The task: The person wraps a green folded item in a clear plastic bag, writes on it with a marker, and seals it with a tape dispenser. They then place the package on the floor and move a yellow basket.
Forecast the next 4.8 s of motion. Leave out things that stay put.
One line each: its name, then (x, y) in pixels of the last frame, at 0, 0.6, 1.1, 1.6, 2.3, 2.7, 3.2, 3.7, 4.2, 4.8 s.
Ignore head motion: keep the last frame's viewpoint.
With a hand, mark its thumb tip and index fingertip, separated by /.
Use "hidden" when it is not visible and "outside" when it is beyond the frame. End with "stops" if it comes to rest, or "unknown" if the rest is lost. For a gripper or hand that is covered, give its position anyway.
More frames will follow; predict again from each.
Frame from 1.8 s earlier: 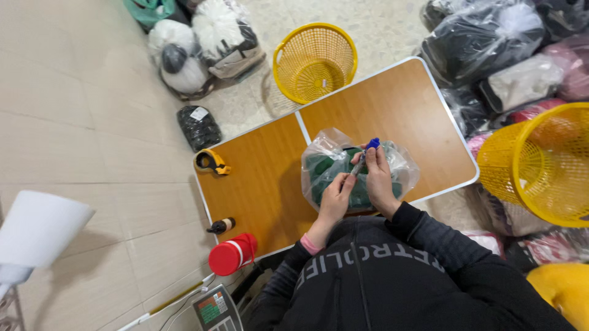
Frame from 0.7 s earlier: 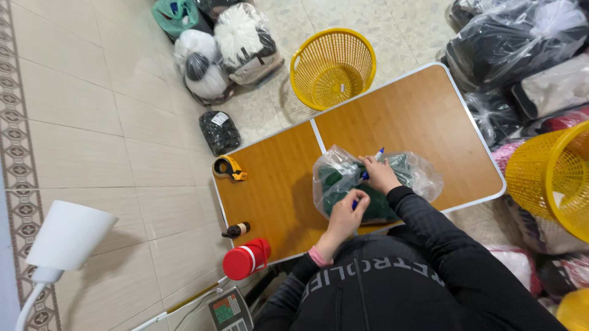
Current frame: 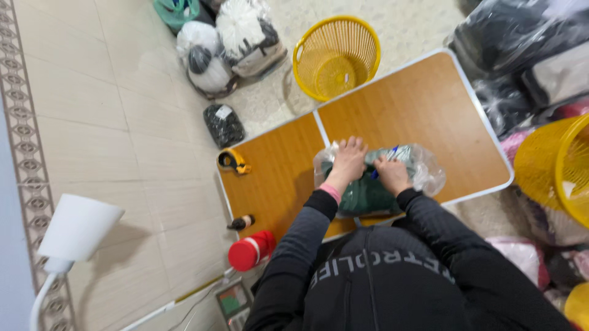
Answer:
green folded item in clear plastic bag: (373, 183) (373, 179) (370, 174) (371, 169) (374, 171) (371, 169) (372, 168) (369, 170) (368, 169) (361, 166)
blue and white marker: (386, 161) (381, 169) (414, 151) (376, 155) (374, 145) (360, 152) (387, 159) (387, 174) (388, 176) (377, 135)
left hand: (363, 165)/(366, 147) (352, 174)/(361, 166) (351, 176)/(365, 162) (349, 173)/(358, 162) (378, 186)/(385, 179) (371, 193)/(373, 188) (381, 185)/(381, 176) (368, 181)/(374, 171) (362, 175)/(369, 163) (356, 180)/(365, 167)
right hand: (381, 170)/(378, 167) (377, 170)/(377, 160) (424, 146)/(416, 141) (367, 164)/(371, 153) (371, 148)/(371, 145) (360, 153)/(357, 149) (387, 164)/(385, 158) (388, 177)/(384, 172) (387, 178)/(383, 176) (378, 130)/(374, 128)

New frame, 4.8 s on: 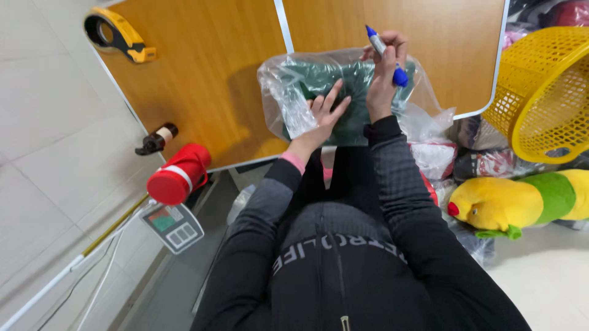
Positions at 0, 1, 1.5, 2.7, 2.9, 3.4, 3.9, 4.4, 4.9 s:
blue and white marker: (387, 55) (392, 89) (387, 90) (398, 94) (401, 102) (403, 98) (408, 99) (409, 104) (431, 107)
right hand: (392, 48)/(384, 37) (376, 70)/(384, 81) (372, 73)/(377, 83) (385, 79)/(389, 88) (394, 84)/(396, 92) (394, 80)/(395, 91) (403, 78)/(403, 90) (401, 89)/(402, 98) (435, 90)/(430, 100)

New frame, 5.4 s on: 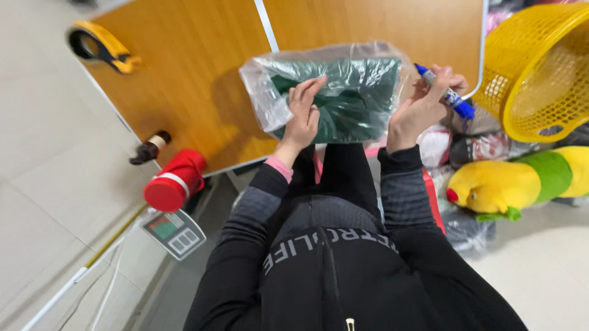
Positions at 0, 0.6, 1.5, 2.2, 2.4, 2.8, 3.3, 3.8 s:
blue and white marker: (445, 91) (432, 119) (376, 125) (326, 132) (291, 122) (212, 133) (184, 148) (187, 146)
blue marker cap: (321, 113) (339, 129) (326, 163) hidden hidden hidden (196, 147) (175, 151)
left hand: (314, 106)/(324, 76) (348, 148)/(349, 129) (333, 194)/(324, 177) (312, 194)/(329, 189) (282, 179)/(301, 175) (220, 140)/(230, 141) (185, 147)/(189, 148) (259, 147)/(258, 143)
right hand: (450, 73)/(447, 81) (428, 127)/(446, 120) (357, 150)/(376, 126) (313, 170)/(310, 148) (276, 162)/(270, 137) (274, 171)/(266, 147) (333, 172)/(329, 161) (361, 149)/(360, 130)

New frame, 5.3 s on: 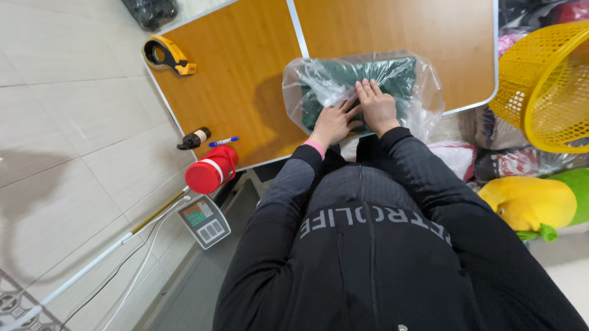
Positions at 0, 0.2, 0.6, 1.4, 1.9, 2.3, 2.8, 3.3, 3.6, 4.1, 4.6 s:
left hand: (361, 125)/(362, 103) (356, 122)/(359, 99) (330, 107)/(342, 92) (367, 114)/(369, 106) (364, 89)/(365, 81) (353, 83)/(360, 76) (350, 78)/(346, 75) (339, 79)/(339, 77) (329, 88)/(330, 86) (346, 132)/(344, 110) (343, 115)/(339, 89)
right hand: (364, 100)/(359, 82) (364, 102)/(358, 83) (366, 107)/(360, 85) (371, 76)/(364, 70) (369, 76)/(365, 68) (371, 91)/(366, 82) (359, 126)/(360, 93) (362, 118)/(359, 94) (361, 119)/(358, 98) (361, 117)/(357, 94) (355, 122)/(356, 95)

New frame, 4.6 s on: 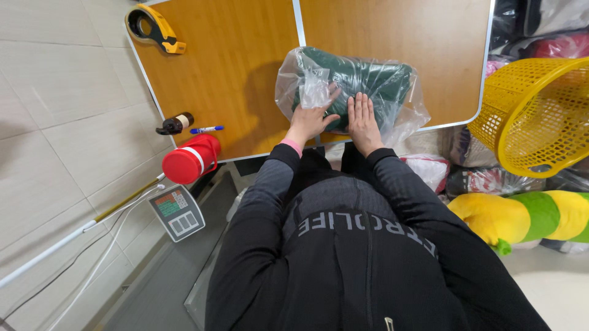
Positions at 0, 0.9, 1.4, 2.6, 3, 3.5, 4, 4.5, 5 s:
green folded item in clear plastic bag: (350, 94) (350, 94) (349, 94) (332, 99) (337, 93) (341, 97) (346, 96) (350, 100) (355, 99)
yellow and black tape dispenser: (154, 28) (154, 28) hidden (149, 31) (166, 43) (213, 68) (220, 75) (242, 128) (374, 91)
left hand: (339, 117)/(338, 89) (316, 80)/(319, 81) (305, 146)/(304, 138) (157, 49)/(149, 39) (167, 46)/(166, 45) (201, 71)/(184, 60) (213, 83)/(206, 82) (234, 157)/(213, 125) (380, 112)/(375, 89)
right hand: (348, 125)/(353, 97) (350, 123)/(353, 98) (350, 126)/(354, 99) (341, 141)/(343, 103) (342, 137)/(346, 104) (346, 136)/(348, 107) (347, 134)/(351, 103) (354, 134)/(355, 106) (354, 130)/(357, 110)

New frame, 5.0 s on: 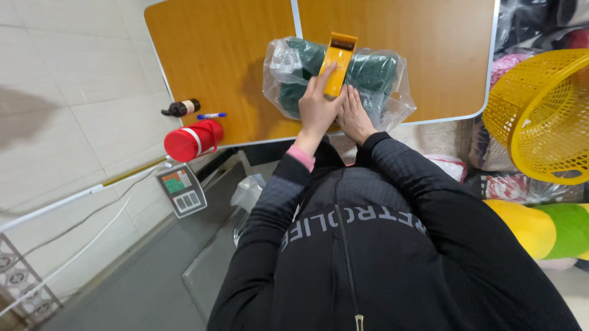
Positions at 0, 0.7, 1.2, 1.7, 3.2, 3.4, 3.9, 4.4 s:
green folded item in clear plastic bag: (339, 83) (336, 82) (337, 82) (337, 83) (335, 91) (333, 90) (336, 96) (327, 98)
yellow and black tape dispenser: (336, 66) (335, 81) (329, 103) (313, 146) (315, 135) (315, 131) (284, 162) (274, 157)
left hand: (344, 89)/(334, 64) (348, 105)/(336, 81) (344, 128)/(329, 105) (327, 169)/(311, 150) (343, 144)/(334, 136) (344, 142)/(336, 135) (305, 168)/(295, 159) (288, 160)/(275, 154)
right hand: (338, 114)/(340, 94) (344, 112)/(342, 94) (347, 109)/(346, 96) (347, 111)/(349, 103) (327, 106)/(333, 114) (327, 107)/(331, 116) (330, 109)/(336, 118) (320, 107)/(328, 115)

